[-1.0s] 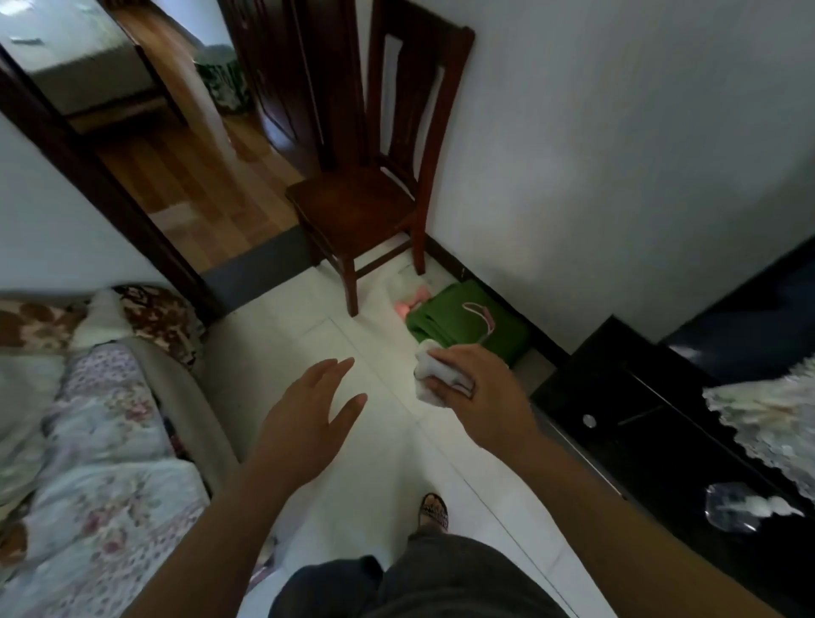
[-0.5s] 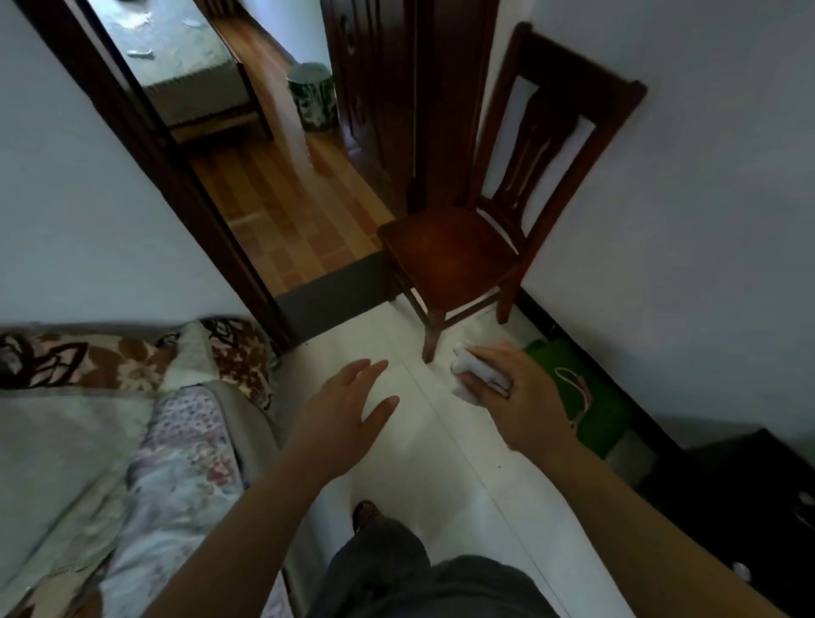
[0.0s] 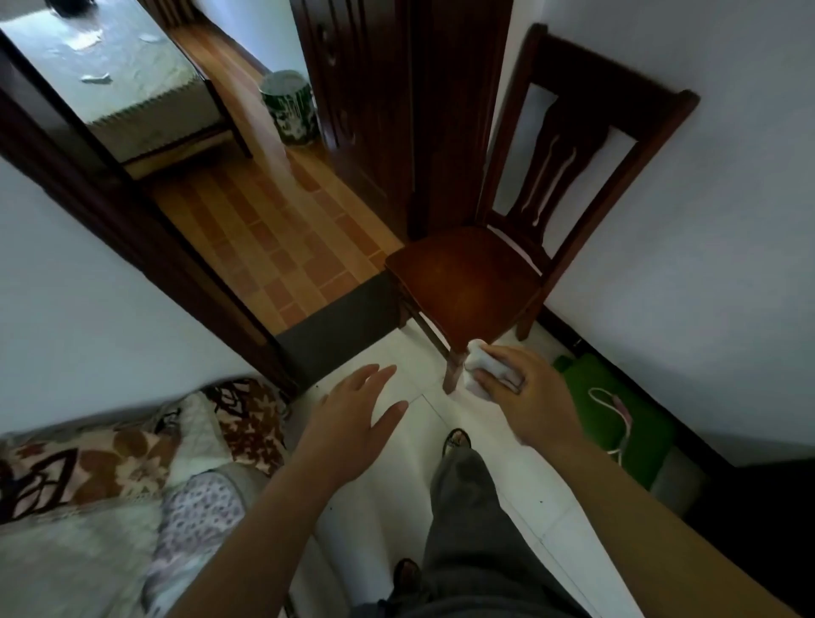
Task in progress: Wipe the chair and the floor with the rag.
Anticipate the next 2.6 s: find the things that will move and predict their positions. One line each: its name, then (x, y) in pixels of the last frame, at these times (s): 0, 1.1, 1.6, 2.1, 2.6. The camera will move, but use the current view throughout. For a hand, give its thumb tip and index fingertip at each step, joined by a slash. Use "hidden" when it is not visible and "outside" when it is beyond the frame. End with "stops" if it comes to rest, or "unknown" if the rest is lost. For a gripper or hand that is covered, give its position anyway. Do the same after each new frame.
white checked rag: (489, 370) (469, 204) (474, 255) (473, 266) (472, 268)
left hand: (403, 398)/(394, 358) (427, 187)/(435, 182) (448, 249)/(455, 245) (458, 265)/(464, 259) (459, 265)/(466, 259)
right hand: (477, 372)/(476, 360) (465, 202)/(471, 197) (464, 254)/(472, 252) (468, 273)/(477, 271) (475, 271)/(488, 267)

